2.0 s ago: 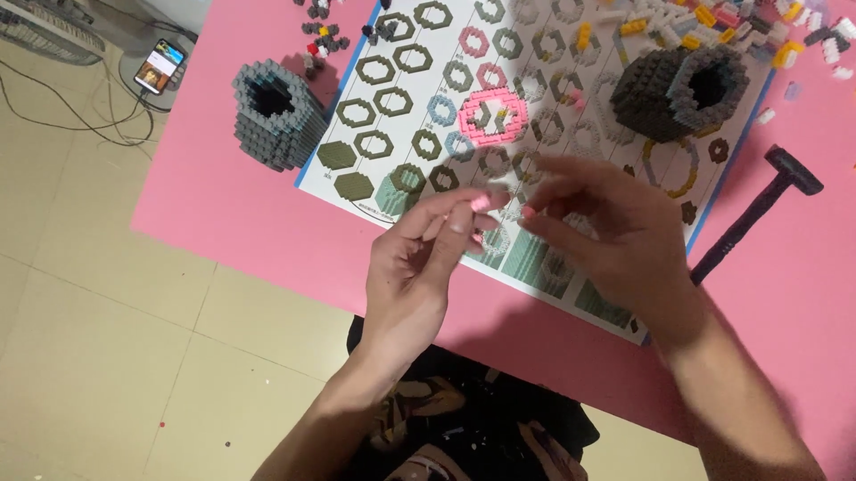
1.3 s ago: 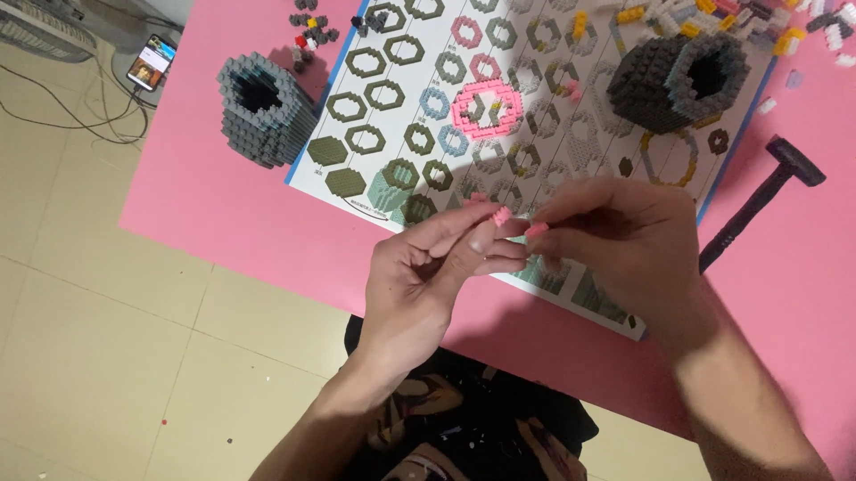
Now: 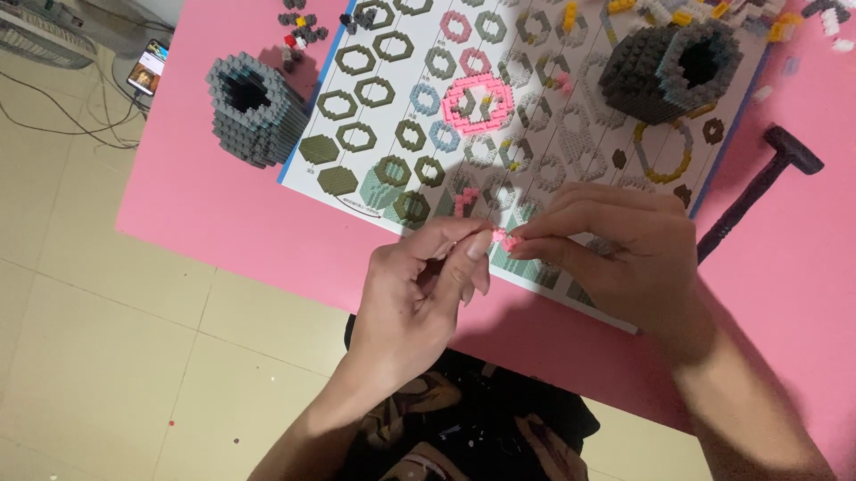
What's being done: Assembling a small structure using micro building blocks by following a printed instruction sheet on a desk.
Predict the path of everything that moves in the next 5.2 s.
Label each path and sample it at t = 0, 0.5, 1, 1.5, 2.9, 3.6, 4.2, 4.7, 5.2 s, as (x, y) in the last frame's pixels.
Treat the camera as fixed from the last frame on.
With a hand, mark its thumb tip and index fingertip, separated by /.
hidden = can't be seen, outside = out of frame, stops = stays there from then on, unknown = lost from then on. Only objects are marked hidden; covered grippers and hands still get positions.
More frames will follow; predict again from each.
pink curved block segment: (499, 238) (502, 239) (505, 242) (505, 249) (509, 241) (479, 275) (465, 280) (391, 183) (422, 156)
pink curved block segment: (464, 200) (464, 200) (464, 200) (464, 200) (464, 200) (464, 200) (464, 200) (464, 200) (495, 169)
left hand: (482, 245)/(499, 241) (487, 249)/(505, 239) (491, 252)/(508, 240) (493, 254)/(510, 253) (496, 249)/(515, 242) (499, 294)/(500, 268) (494, 301)/(499, 287) (412, 189)/(408, 176) (436, 159)/(454, 152)
right hand: (515, 252)/(521, 245) (515, 254)/(523, 244) (515, 257)/(522, 246) (515, 262)/(522, 254) (516, 253)/(525, 239) (512, 278)/(513, 268) (497, 286)/(494, 276) (454, 266)/(481, 195) (503, 196)/(501, 180)

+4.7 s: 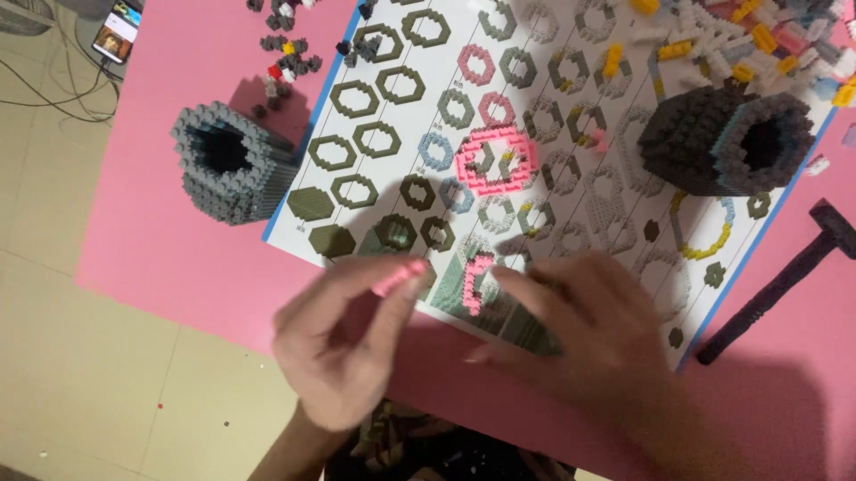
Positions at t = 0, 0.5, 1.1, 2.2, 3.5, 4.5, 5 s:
pink curved block segment: (400, 277) (438, 241) (474, 259) (477, 263) (484, 243) (505, 241) (501, 233)
pink curved block segment: (475, 282) (519, 248) (551, 240) (538, 231) (538, 255) (528, 279) (520, 280)
left hand: (425, 283)/(420, 269) (453, 244)/(475, 239) (496, 296)/(461, 234) (475, 271)/(454, 245) (490, 258)/(483, 207) (477, 267)/(511, 235) (482, 239)/(473, 193)
right hand: (466, 351)/(501, 279) (527, 284)/(525, 263) (565, 259)/(590, 220) (542, 282)/(568, 259) (525, 286)/(561, 242) (504, 307)/(561, 258) (528, 292)/(539, 259)

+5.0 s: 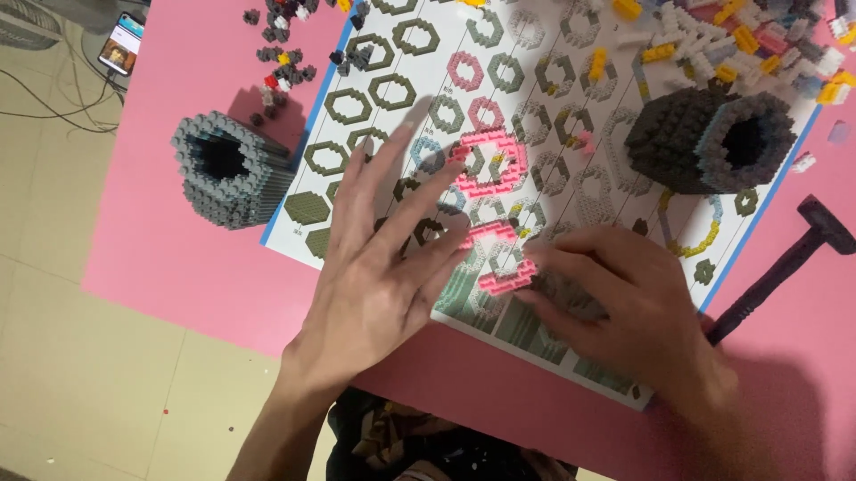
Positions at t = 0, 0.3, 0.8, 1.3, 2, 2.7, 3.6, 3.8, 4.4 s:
left hand: (470, 240)/(458, 195) (485, 258)/(474, 224) (477, 252)/(473, 231) (475, 246)/(476, 234) (474, 246)/(476, 242) (466, 242)/(470, 239) (405, 194)/(400, 192) (414, 199)/(408, 192) (414, 199)/(406, 194)
right hand: (517, 291)/(526, 258) (502, 295)/(520, 259) (509, 291)/(522, 265) (511, 290)/(524, 262) (506, 292)/(534, 232) (498, 289)/(523, 221) (500, 299)/(521, 233) (500, 301)/(507, 241) (505, 298)/(505, 250)

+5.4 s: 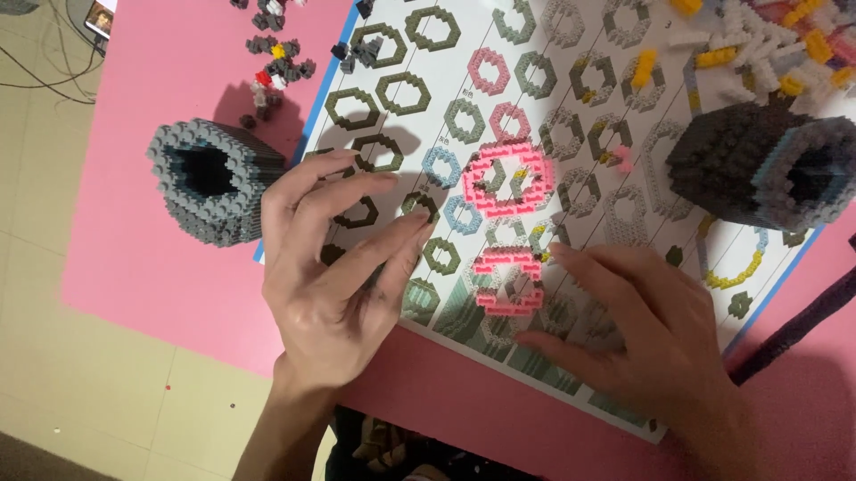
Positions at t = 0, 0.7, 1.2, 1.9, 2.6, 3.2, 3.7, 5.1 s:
pink curved block segment: (507, 257) (523, 262) (499, 308) (469, 334) (512, 344) (521, 340) (524, 334) (535, 359)
pink curved block segment: (510, 305) (521, 310) (549, 367) stops
tiny pink brick: (625, 162) (625, 162) (625, 162) hidden hidden (592, 299) (565, 312) (543, 323)
left hand: (429, 224)/(422, 222) (489, 299)/(499, 255) (468, 317)/(478, 305) (439, 362)/(455, 348) (521, 382)/(518, 309) (534, 378)/(527, 342) (533, 379)/(531, 328) (550, 407)/(544, 360)
right hand: (517, 332)/(560, 249) (511, 335)/(516, 317) (628, 216)/(642, 199) (593, 265)/(603, 265) (625, 324)/(636, 312) (589, 337)/(597, 319) (574, 352)/(579, 332) (561, 353)/(559, 343)

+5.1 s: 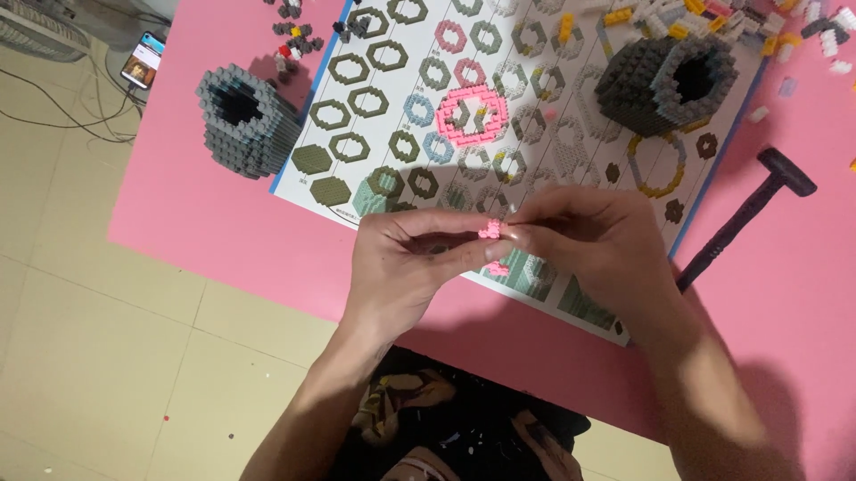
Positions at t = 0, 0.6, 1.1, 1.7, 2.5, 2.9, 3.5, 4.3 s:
pink curved block segment: (491, 231) (492, 233) (494, 234) (489, 249) stops
left hand: (502, 255)/(495, 221) (500, 251)/(493, 221) (502, 255)/(494, 224) (486, 232)/(492, 217) stops

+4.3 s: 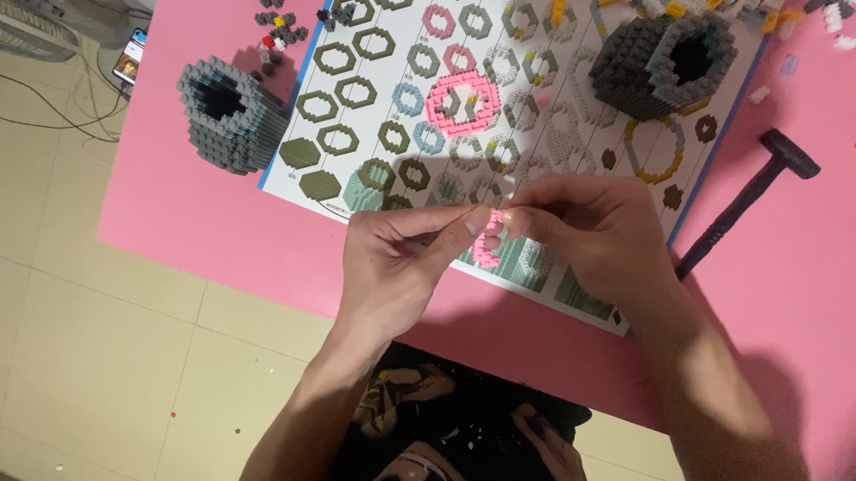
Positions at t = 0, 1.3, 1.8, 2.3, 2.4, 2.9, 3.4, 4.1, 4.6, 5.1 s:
pink curved block segment: (483, 238) (482, 236) (479, 227) (495, 218) (495, 223) (496, 234) (447, 188) stops
pink curved block segment: (487, 264) (487, 264) (487, 264) (487, 264) (487, 264) (487, 264) (494, 213) (482, 224) (436, 213) (452, 250)
left hand: (481, 219)/(487, 205) (480, 222)/(490, 204) (475, 218)/(482, 198) (509, 244)/(502, 204) (506, 246)/(507, 221) (501, 259)/(503, 227) (456, 194)/(443, 180) (482, 226)/(488, 201) (460, 219)/(460, 195) (483, 268)/(478, 251)
right hand: (509, 217)/(511, 220) (507, 217)/(505, 215) (517, 215)/(509, 209) (515, 218)/(507, 210) (512, 229)/(506, 219) (508, 243)/(510, 226) (510, 228)/(518, 203) (504, 236)/(498, 247) (562, 136)/(555, 105) (546, 149)/(547, 144)

